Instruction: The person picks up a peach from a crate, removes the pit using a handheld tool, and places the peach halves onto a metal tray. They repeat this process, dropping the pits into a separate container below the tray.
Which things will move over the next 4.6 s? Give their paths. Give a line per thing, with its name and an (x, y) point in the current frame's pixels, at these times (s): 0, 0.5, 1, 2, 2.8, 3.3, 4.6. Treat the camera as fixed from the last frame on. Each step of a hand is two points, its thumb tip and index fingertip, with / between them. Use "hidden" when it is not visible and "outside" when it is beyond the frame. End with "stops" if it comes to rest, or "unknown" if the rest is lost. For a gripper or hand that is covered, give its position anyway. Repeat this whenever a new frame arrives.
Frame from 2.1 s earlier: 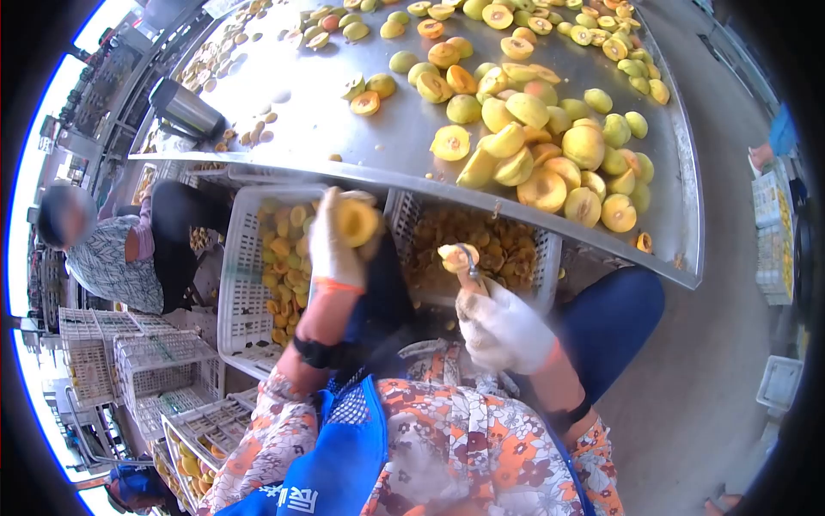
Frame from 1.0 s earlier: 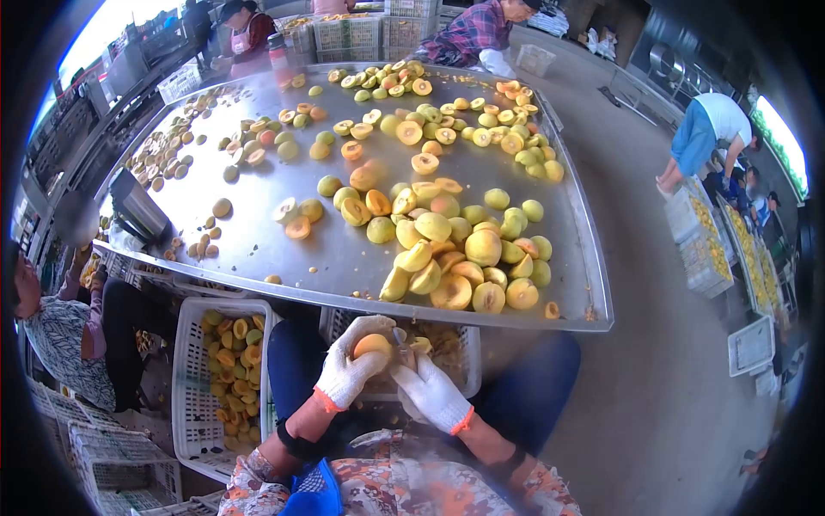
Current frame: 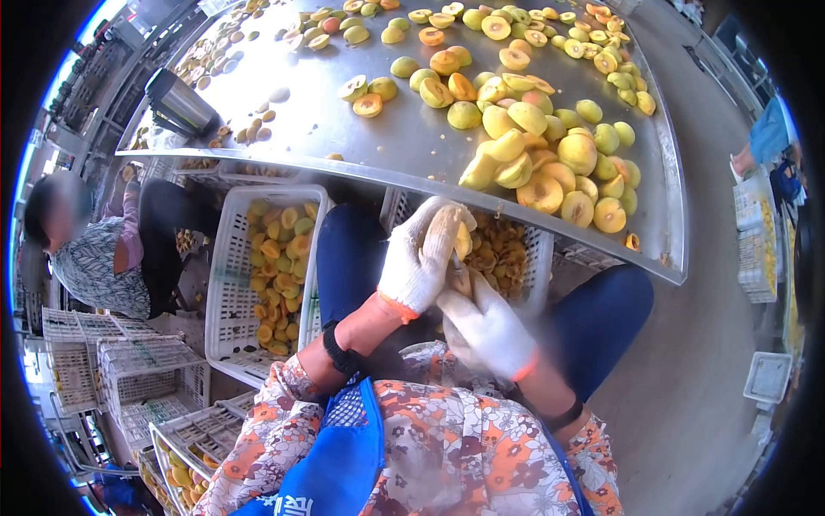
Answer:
metal pitting tool with wooden handle: (459, 275) (462, 285) (486, 278) (483, 254) (487, 257) (489, 257) (486, 272)
yellow-orange peach half: (458, 237) (396, 206) hidden hidden hidden hidden hidden
yellow-green peach half: (478, 172) (478, 172) (492, 161) (464, 237) stops
left hand: (454, 213)/(469, 226) (390, 182)/(404, 187) (496, 179)/(489, 139) (438, 199)/(468, 205) (465, 220)/(475, 210) (451, 215)/(463, 211) (491, 238)/(485, 209)
right hand: (440, 301)/(440, 291) (461, 313)/(446, 307) (475, 303)/(481, 293) (471, 279)/(488, 261) (476, 283)/(492, 263) (479, 279)/(497, 259) (465, 297)/(465, 285)

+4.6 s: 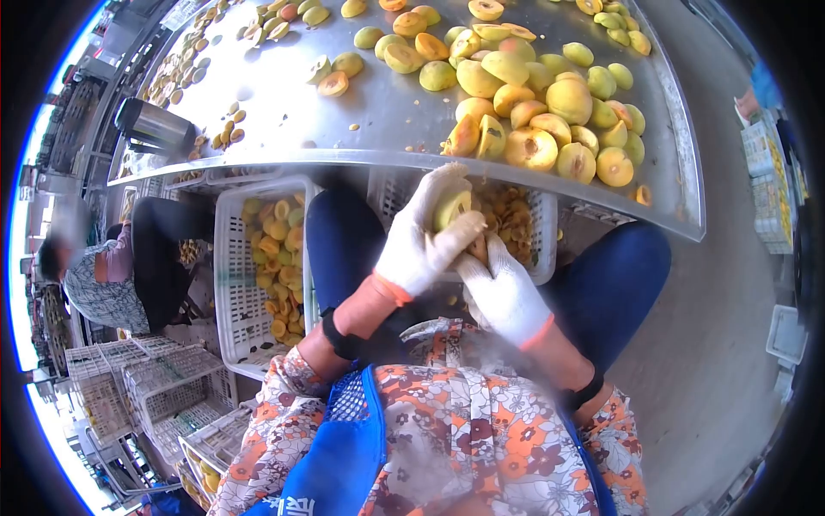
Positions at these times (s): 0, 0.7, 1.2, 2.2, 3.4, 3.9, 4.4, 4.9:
metal pitting tool with wooden handle: (478, 245) (477, 272) (462, 289) (457, 278) (479, 259) (485, 219) (462, 228) (474, 231)
yellow-green peach half: (451, 209) (463, 231) (446, 272) (448, 248) hidden hidden hidden hidden
yellow peach half: (463, 135) (463, 135) (463, 135) (463, 135) (464, 134) (452, 192) (442, 209) (451, 207)
left hand: (473, 210)/(464, 177) (471, 222)/(468, 222) (474, 244)/(468, 264) (460, 245)/(475, 234) (447, 144)/(431, 111) (420, 177)/(453, 149) (402, 180)/(440, 175) (427, 171)/(460, 170)
right hand: (457, 276)/(457, 262) (458, 294)/(459, 287) (453, 311)/(450, 307) (452, 300)/(447, 304) (471, 290)/(485, 281) (462, 241)/(478, 225) (454, 255)/(473, 236) (463, 263)/(478, 247)

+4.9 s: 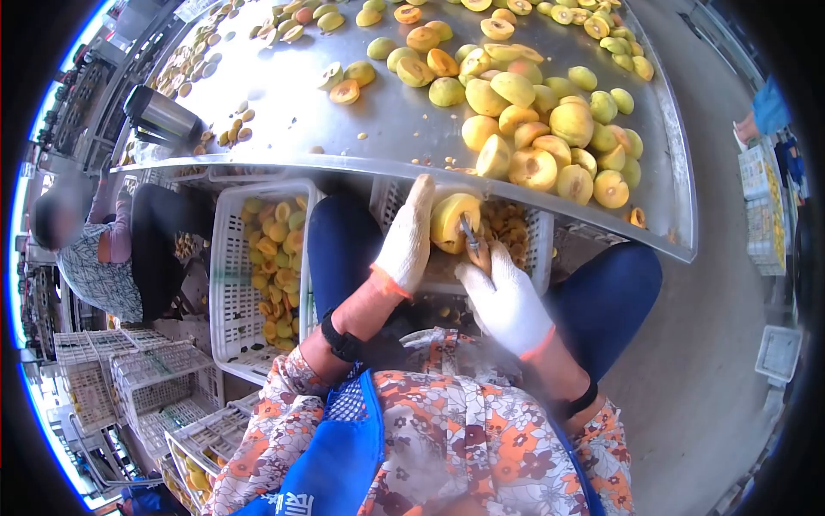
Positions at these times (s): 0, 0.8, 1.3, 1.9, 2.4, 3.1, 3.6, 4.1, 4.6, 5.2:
metal pitting tool with wooden handle: (474, 245) (468, 277) (434, 280) (475, 269) (523, 238) (486, 242) (490, 247) (486, 247) (483, 264) (488, 276)
yellow peach half: (454, 221) (471, 248) (434, 252) hidden hidden hidden hidden hidden hidden hidden
yellow-green peach half: (492, 156) (492, 156) (492, 156) (492, 156) (480, 154) (463, 217) (452, 222) (459, 226) (468, 243) (484, 240)
left hand: (434, 185)/(464, 185) (467, 228)/(483, 225) (416, 235)/(450, 223) (378, 173)/(364, 158) (459, 168)/(469, 126) (441, 194)/(465, 186) (423, 188)/(455, 185) (437, 200)/(456, 188) (459, 212)/(475, 216) (482, 227)/(489, 223)
right hand: (462, 274)/(477, 261) (463, 300)/(452, 303) (442, 308)/(430, 311) (469, 296)/(465, 291) (507, 261)/(508, 257) (473, 265)/(492, 251) (475, 277)/(475, 269) (473, 274)/(490, 255) (466, 294)/(478, 276) (470, 295)/(467, 288)

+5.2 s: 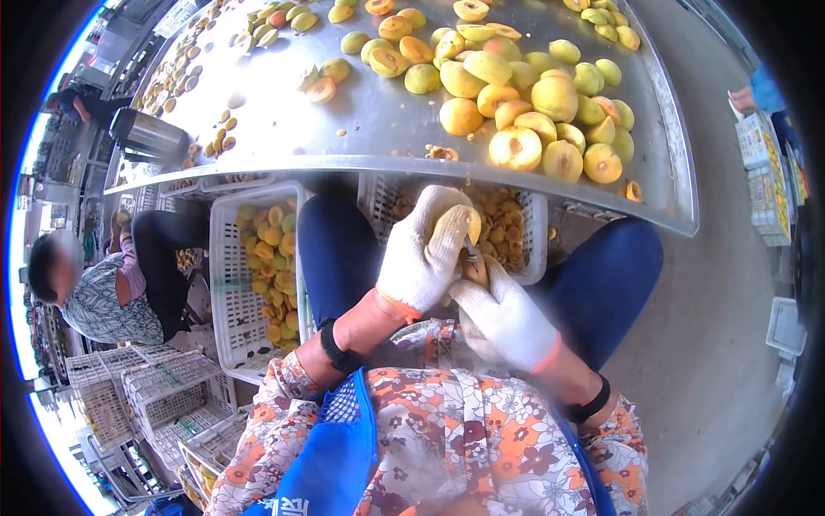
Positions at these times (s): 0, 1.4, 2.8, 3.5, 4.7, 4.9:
metal pitting tool with wooden handle: (473, 264) (476, 253) (466, 252) (468, 244) (475, 253) (475, 244)
yellow-orange peach half: (460, 116) (460, 116) (451, 214) (467, 208) hidden hidden
orange-fleshed peach half: (460, 80) (460, 80) (460, 80) (460, 80) (429, 84) (452, 98)
left hand: (460, 214)/(469, 209) (274, 204)/(270, 196) (435, 191)/(461, 191) (456, 188)/(466, 193) (442, 95)/(421, 70) (451, 109)/(447, 79)
right hand: (454, 286)/(452, 279) (471, 278)/(465, 279) (448, 271)/(464, 246) (452, 264)/(447, 259) (468, 277)/(485, 263) (466, 267)/(482, 255)

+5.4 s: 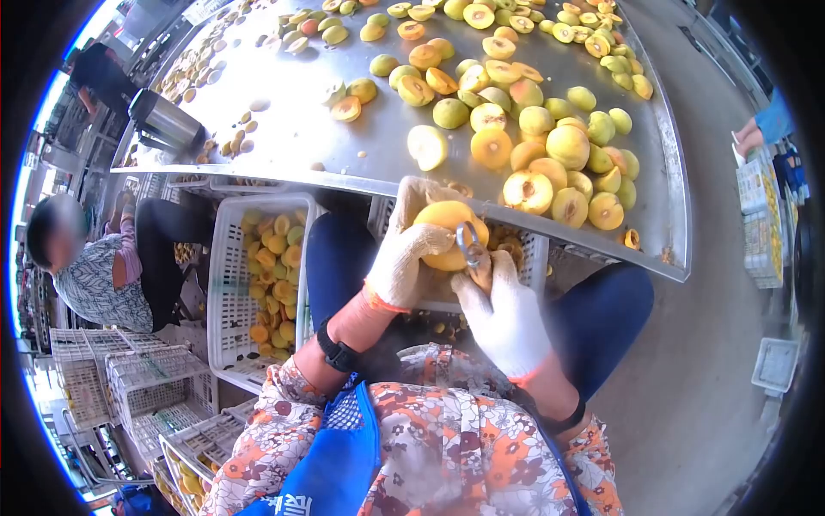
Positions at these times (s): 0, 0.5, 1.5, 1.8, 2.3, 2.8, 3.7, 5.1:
metal pitting tool with wooden handle: (474, 255) (466, 268) (473, 284) (474, 278) (465, 283) (451, 296) (484, 284) (498, 269)
orange-fleshed peach half: (450, 235) (445, 255) (462, 254) (466, 250) (465, 263) (455, 242) hidden hidden
pale yellow-green peach half: (427, 146) (427, 146) (427, 146) (427, 146) (427, 146) (427, 146) (386, 145) (487, 259)
left hand: (444, 235)/(445, 195) (440, 244)/(461, 215) (467, 238)/(475, 229) (477, 230)/(483, 232) (475, 235)/(483, 247) (436, 197)/(469, 208) (393, 153)/(385, 126) (461, 283)/(491, 222)
right hand: (460, 285)/(481, 269) (456, 297)/(475, 278) (458, 307)/(456, 299) (462, 304)/(459, 298) (458, 308)/(456, 311) (443, 319)/(436, 319) (473, 306)/(476, 302) (483, 289)/(493, 265)

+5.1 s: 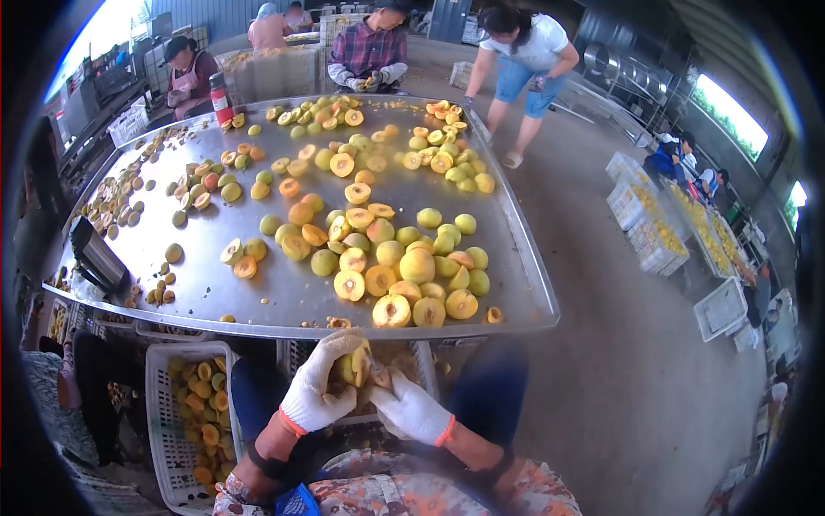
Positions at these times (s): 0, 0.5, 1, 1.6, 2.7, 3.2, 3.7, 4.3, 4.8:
metal pitting tool with wooden handle: (376, 373) (363, 372) (368, 371) (370, 373) (354, 391) (348, 389) (338, 395) (368, 385) (372, 382)
pale yellow-green peach half: (353, 364) (348, 359) (350, 357) (355, 358) (350, 366) (353, 370) (337, 382) hidden hidden
left hand: (348, 387)/(354, 341) (328, 341)/(345, 327) (334, 347)/(345, 330) (342, 353)/(348, 337) (339, 357)/(349, 354) (346, 358)/(359, 354) (337, 365)/(351, 364) (225, 346)/(219, 334) (362, 296)/(356, 276)
right hand: (369, 389)/(373, 371) (358, 394)/(372, 378) (364, 394)/(369, 371) (368, 405)/(362, 391) (346, 411)/(346, 406) (353, 396)/(354, 410) (342, 402)/(344, 417) (368, 402)/(367, 405) (368, 399)/(375, 395)

